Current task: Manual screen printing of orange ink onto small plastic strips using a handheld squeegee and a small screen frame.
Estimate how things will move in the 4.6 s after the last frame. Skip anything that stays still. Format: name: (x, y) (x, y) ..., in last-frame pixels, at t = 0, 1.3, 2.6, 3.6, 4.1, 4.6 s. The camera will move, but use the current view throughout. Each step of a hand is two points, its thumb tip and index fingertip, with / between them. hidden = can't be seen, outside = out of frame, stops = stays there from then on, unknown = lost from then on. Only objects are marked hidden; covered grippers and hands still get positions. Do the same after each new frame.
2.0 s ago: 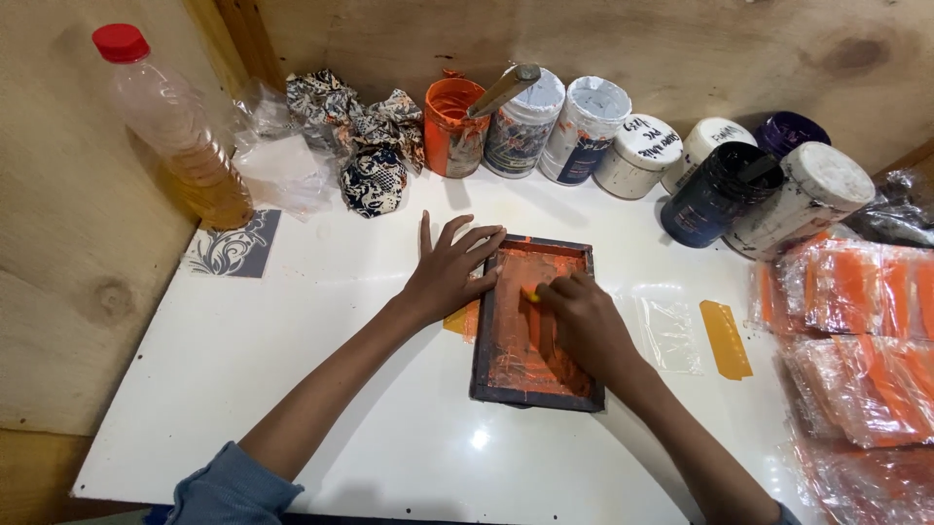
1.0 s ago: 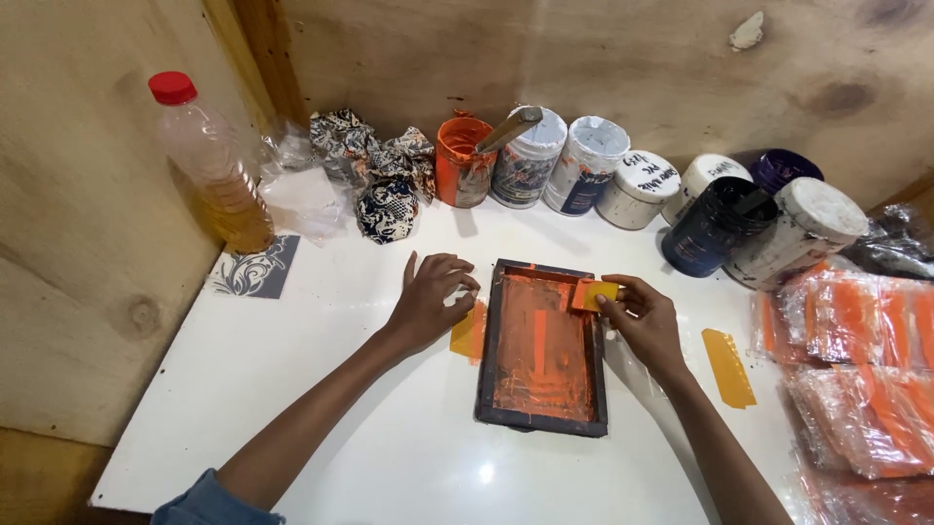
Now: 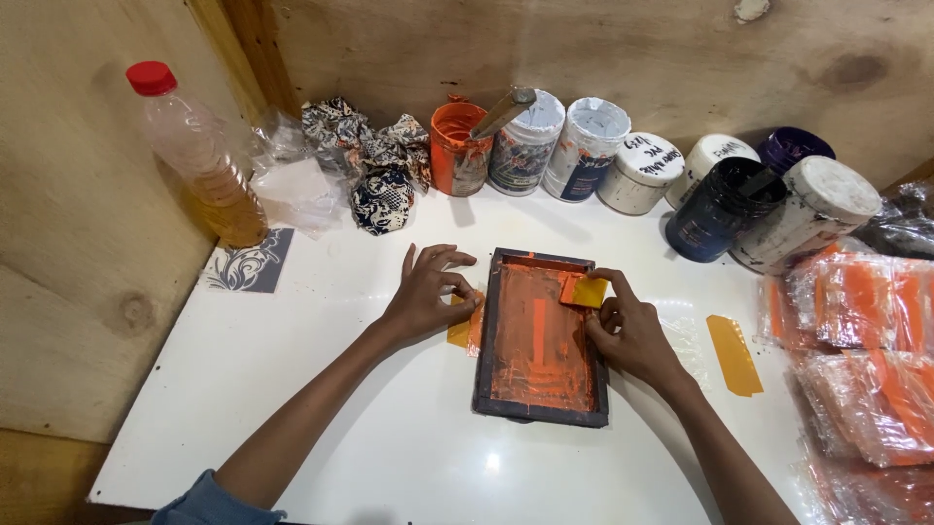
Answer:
small dark screen printing frame with orange ink: (541, 337) (609, 303) hidden (573, 338) stops
small yellow squeegee: (584, 292) (631, 270) hidden (609, 293) stops
left hand: (480, 304)/(474, 304) (473, 300)/(469, 304) (419, 238)/(414, 230) (419, 250)/(436, 232) (478, 300)/(498, 275) (487, 311)/(500, 270)
right hand: (594, 323)/(592, 274) (635, 304)/(637, 260) unknown

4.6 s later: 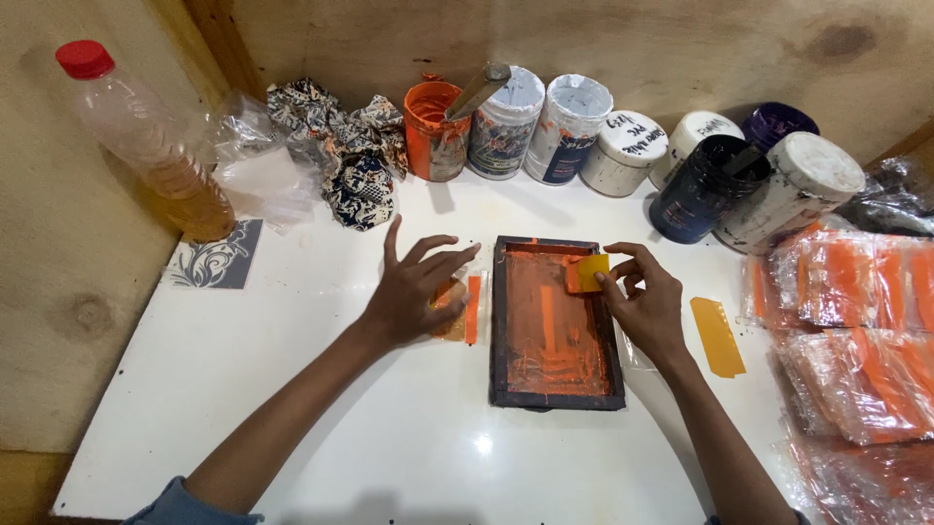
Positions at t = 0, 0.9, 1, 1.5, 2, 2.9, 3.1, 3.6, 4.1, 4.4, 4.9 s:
small yellow squeegee: (588, 274) (568, 260) (566, 255) (562, 281) (555, 313) (551, 253) (536, 254) (536, 276) (547, 326) (552, 359) (549, 260)
left hand: (470, 296)/(481, 254) (514, 364)/(507, 283) stops
right hand: (601, 275)/(608, 250) (579, 256)/(569, 254) (578, 258)/(569, 258) (573, 287)/(566, 285) (572, 318)/(560, 317) (558, 260)/(556, 253) (545, 252)/(542, 251) (556, 275)/(544, 277) (570, 324)/(554, 326) (581, 368)/(560, 356) (570, 265)/(559, 262)

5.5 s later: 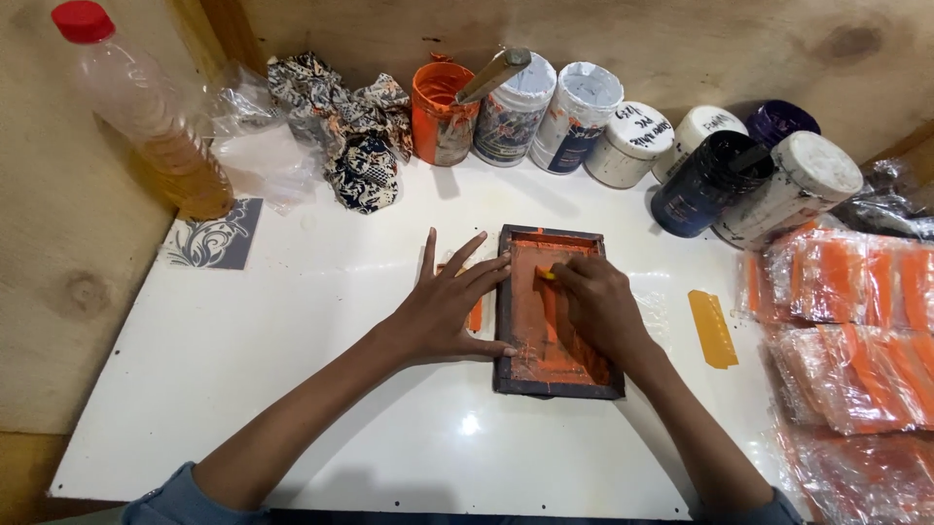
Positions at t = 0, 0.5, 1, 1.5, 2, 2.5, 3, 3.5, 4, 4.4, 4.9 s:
small dark screen printing frame with orange ink: (558, 311) (558, 311) (558, 311) (558, 311) (558, 311) (554, 309) (557, 311) (561, 309) (576, 302) (604, 291) (578, 312)
small yellow squeegee: (547, 274) (549, 344) (587, 264) (586, 267) (587, 265) (586, 264) (587, 265) (589, 264) (596, 262) (627, 251) (610, 266)
left hand: (518, 358)/(510, 273) (513, 358)/(509, 269) (459, 258)/(455, 248) (456, 253)/(456, 253) (459, 282)/(452, 226) (458, 288)/(449, 227) (456, 290)/(448, 230) (458, 291)/(448, 229) (453, 293)/(447, 230) (447, 290)/(441, 231) (441, 287)/(436, 228)
right hand: (561, 275)/(553, 277) (572, 353)/(554, 339) (609, 265)/(590, 258) (610, 271)/(594, 264) (624, 274)/(609, 239) (601, 293)/(597, 244) (603, 294)/(598, 245) (605, 295)/(600, 247) (608, 293)/(600, 244) (639, 284)/(636, 235) (629, 297)/(621, 249)

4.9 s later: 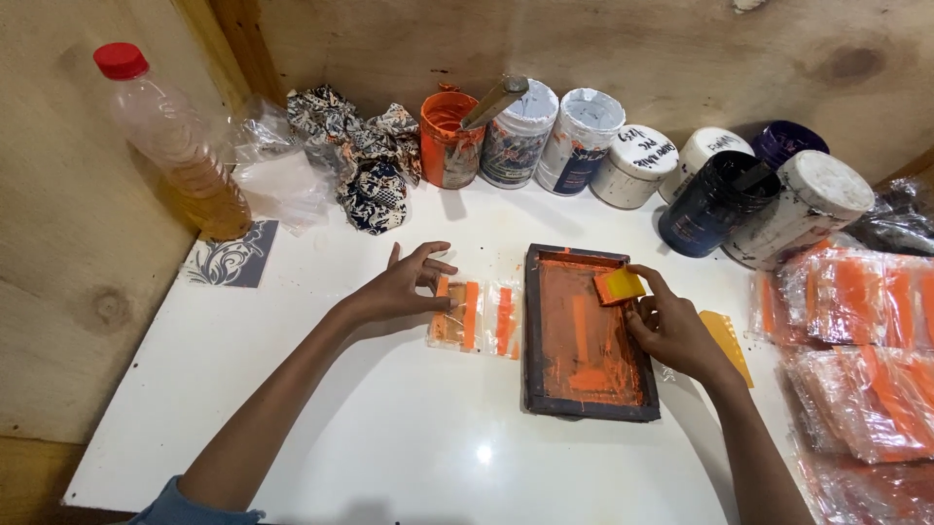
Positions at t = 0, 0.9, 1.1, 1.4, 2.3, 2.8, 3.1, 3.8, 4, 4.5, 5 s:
small yellow squeegee: (619, 286) (615, 288) (613, 288) (610, 289) (596, 268) (584, 270) (584, 270) (585, 278) (590, 277) (590, 272) (586, 269)
left hand: (451, 308)/(446, 251) (391, 236)/(388, 198) (377, 233)/(379, 226) (373, 234)/(381, 231) (542, 408)/(534, 327) (544, 418)/(535, 327) stops
right hand: (639, 316)/(630, 268) (625, 305)/(638, 273) (624, 290)/(636, 282) (620, 289)/(635, 282) (616, 267)/(609, 262) (600, 281)/(586, 269) (599, 273)/(590, 267) (597, 282)/(592, 273) (599, 278)/(583, 252) (607, 275)/(596, 231) (601, 269)/(596, 232)

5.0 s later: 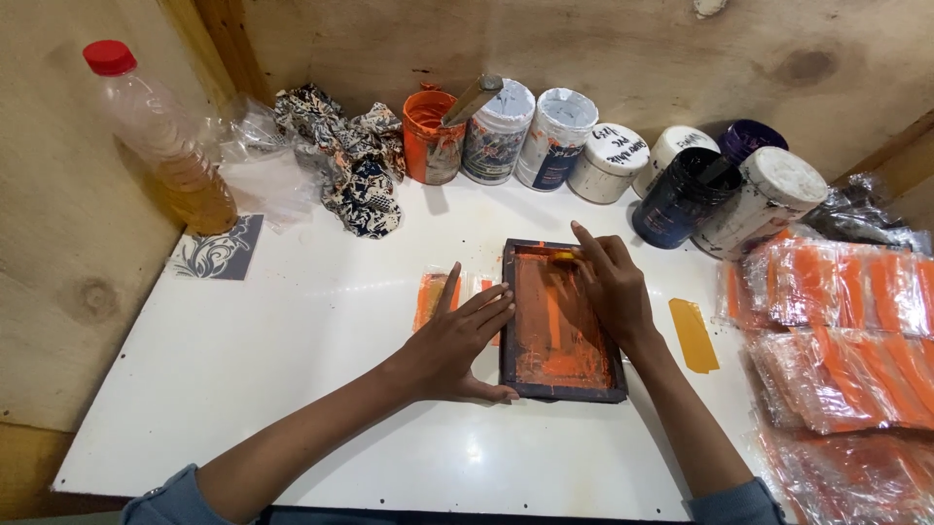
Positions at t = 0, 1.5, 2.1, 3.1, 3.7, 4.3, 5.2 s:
small yellow squeegee: (563, 257) (560, 260) (559, 260) (550, 287) (551, 344) (559, 271) (563, 286)
right hand: (578, 257)/(572, 220) (572, 262)/(566, 260) (571, 264)/(569, 260) (561, 288)/(559, 290) (576, 348)/(559, 348) (574, 277)/(567, 266) (571, 288)/(579, 269)

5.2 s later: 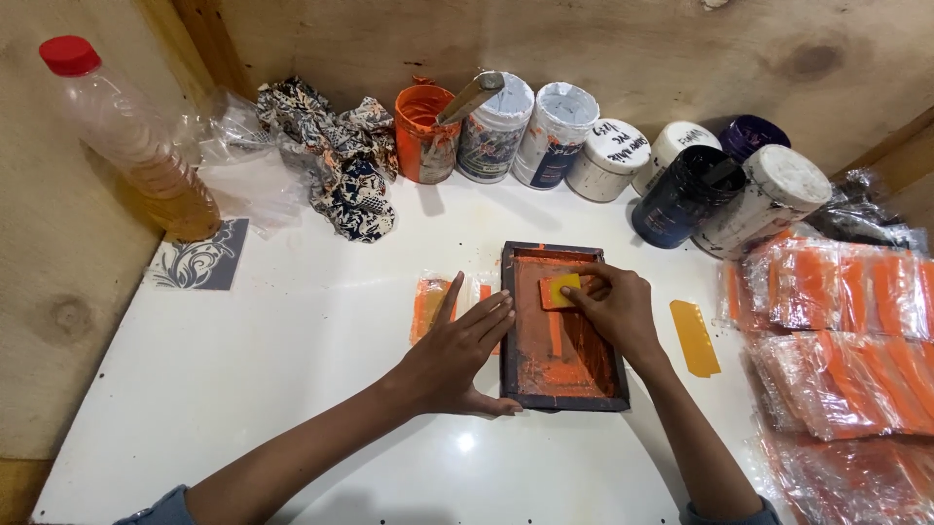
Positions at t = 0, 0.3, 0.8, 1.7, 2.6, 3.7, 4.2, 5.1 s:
small yellow squeegee: (560, 292) (573, 289) (567, 280) (570, 286) (565, 268) (555, 262) (552, 273) (547, 317)
right hand: (569, 293)/(576, 273) (581, 291)/(590, 271) (572, 290)/(591, 279) (586, 282)/(579, 277) (581, 271)/(573, 261) (566, 262)/(561, 259) (565, 277)/(555, 273) (574, 321)/(554, 317)

